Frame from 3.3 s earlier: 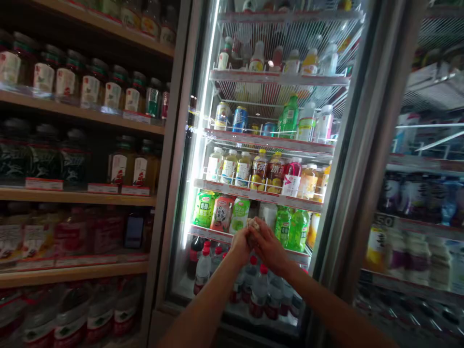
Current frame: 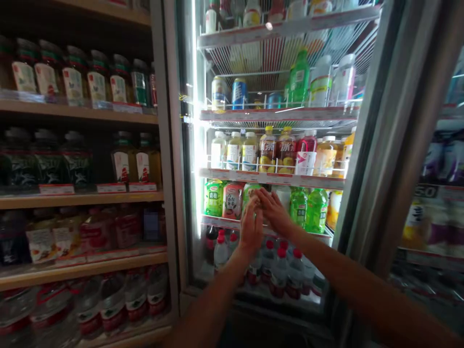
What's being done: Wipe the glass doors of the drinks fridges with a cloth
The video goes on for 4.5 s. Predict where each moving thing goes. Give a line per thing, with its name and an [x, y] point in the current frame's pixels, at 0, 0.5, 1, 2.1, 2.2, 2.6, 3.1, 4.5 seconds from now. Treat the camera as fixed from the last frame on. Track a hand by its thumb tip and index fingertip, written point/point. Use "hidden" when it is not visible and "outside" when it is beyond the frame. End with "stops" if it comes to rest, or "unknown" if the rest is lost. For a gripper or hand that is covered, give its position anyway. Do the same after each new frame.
small crumpled pale cloth: [254, 198] [254, 191] [262, 209] [193, 202] [195, 200] [196, 190] hidden [243, 170]
left hand: [256, 213]/[256, 197] [255, 203]/[260, 192] [258, 222]/[270, 216] [212, 208]/[209, 195] [209, 206]/[205, 193] [216, 197]/[213, 183] unknown
right hand: [260, 212]/[251, 205] [307, 194]/[301, 179] [305, 196]/[300, 182] stops

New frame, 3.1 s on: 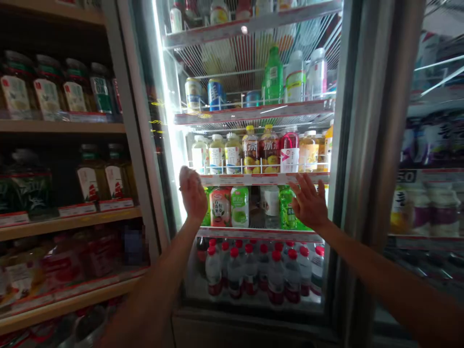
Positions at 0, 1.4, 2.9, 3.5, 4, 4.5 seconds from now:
small crumpled pale cloth: hidden [226, 175] [267, 190] [230, 167] [223, 163] [180, 164]

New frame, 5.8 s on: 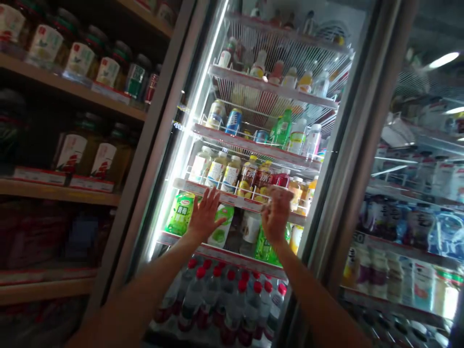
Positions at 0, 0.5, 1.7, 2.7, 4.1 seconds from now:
small crumpled pale cloth: [264, 212] [294, 225] [242, 239] [250, 228] [259, 212]
left hand: [225, 216]/[220, 193] [223, 217]/[219, 196] [203, 240]/[202, 217] [186, 244]/[191, 223] [202, 232]/[209, 214]

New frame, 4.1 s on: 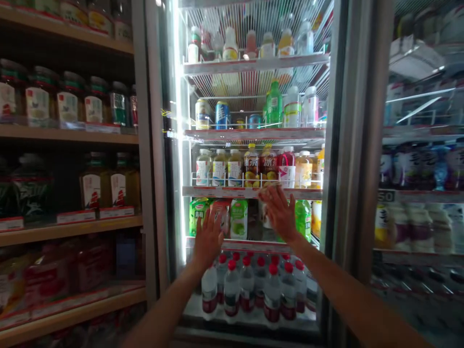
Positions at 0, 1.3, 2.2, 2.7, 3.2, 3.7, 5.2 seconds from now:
small crumpled pale cloth: [268, 198] [317, 225] [306, 163] [307, 154] [308, 155] [261, 171] [207, 257]
left hand: [220, 230]/[222, 213] [239, 233]/[240, 213] [229, 214]/[225, 195] [223, 200]/[216, 181] [223, 201]/[216, 181] [214, 202]/[207, 182] [178, 240]/[180, 218]
right hand: [265, 214]/[259, 202] [313, 235]/[308, 220] [299, 171]/[298, 156] [297, 163]/[295, 149] [299, 164]/[295, 150] [262, 182]/[252, 174] [208, 262]/[196, 259]

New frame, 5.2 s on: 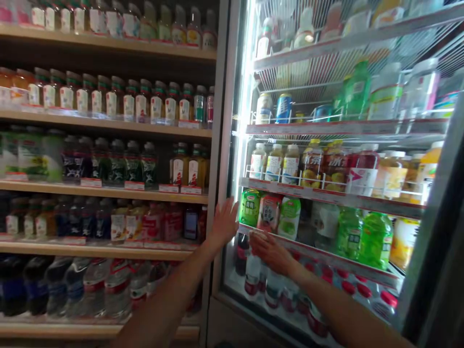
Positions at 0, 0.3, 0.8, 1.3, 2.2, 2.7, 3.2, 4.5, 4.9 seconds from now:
small crumpled pale cloth: [257, 242] [299, 198] [344, 202] [384, 213] [380, 252] [332, 237] [304, 242] [305, 206] [251, 199]
left hand: [235, 220]/[237, 202] [260, 218]/[264, 200] [293, 233]/[301, 217] [305, 248]/[313, 233] [299, 246]/[307, 231] [284, 238]/[291, 222] [266, 235]/[274, 220] [320, 219]/[321, 202] [264, 203]/[261, 194]
right hand: [258, 246]/[248, 240] [292, 215]/[282, 202] [338, 221]/[330, 206] [374, 232]/[365, 214] [379, 262]/[360, 245] [333, 247]/[322, 235] [306, 250]/[295, 240] [333, 220]/[331, 200] [356, 211]/[357, 191]

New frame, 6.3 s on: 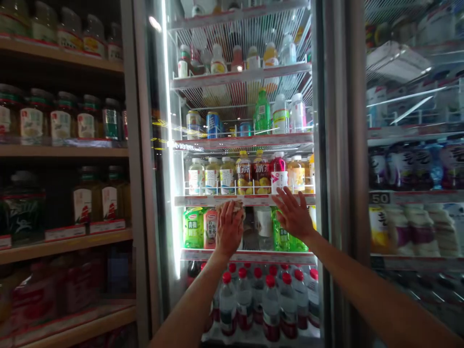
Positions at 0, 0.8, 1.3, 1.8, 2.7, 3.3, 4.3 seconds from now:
small crumpled pale cloth: [232, 211] [183, 203] [194, 196] [190, 196] [252, 197] [225, 205] [245, 224]
left hand: [235, 220]/[239, 209] [202, 207]/[198, 195] [207, 204]/[205, 191] [206, 203]/[206, 191] [251, 207]/[260, 196] [229, 215]/[233, 203] [244, 234]/[254, 224]

